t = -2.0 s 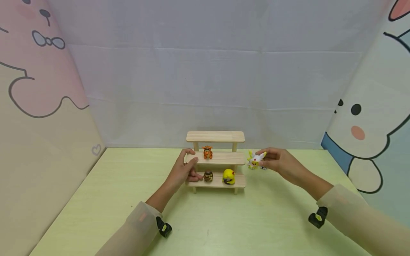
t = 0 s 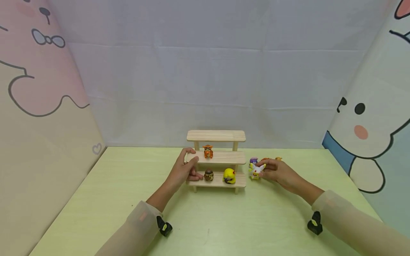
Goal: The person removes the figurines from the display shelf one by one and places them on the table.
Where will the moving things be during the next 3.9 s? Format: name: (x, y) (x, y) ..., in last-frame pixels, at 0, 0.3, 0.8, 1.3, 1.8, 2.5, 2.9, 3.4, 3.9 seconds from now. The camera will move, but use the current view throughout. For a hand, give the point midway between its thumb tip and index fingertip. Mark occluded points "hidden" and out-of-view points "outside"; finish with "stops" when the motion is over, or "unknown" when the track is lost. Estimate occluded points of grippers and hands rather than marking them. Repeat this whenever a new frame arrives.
right hand: (256, 170) (257, 169) (261, 163) (260, 156) (252, 151) (231, 150) (223, 150) (212, 149) (205, 149)

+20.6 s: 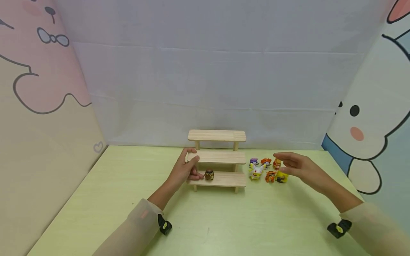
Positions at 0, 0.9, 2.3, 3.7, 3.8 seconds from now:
right hand: (276, 161) (242, 174) (213, 173) (206, 173) (206, 173)

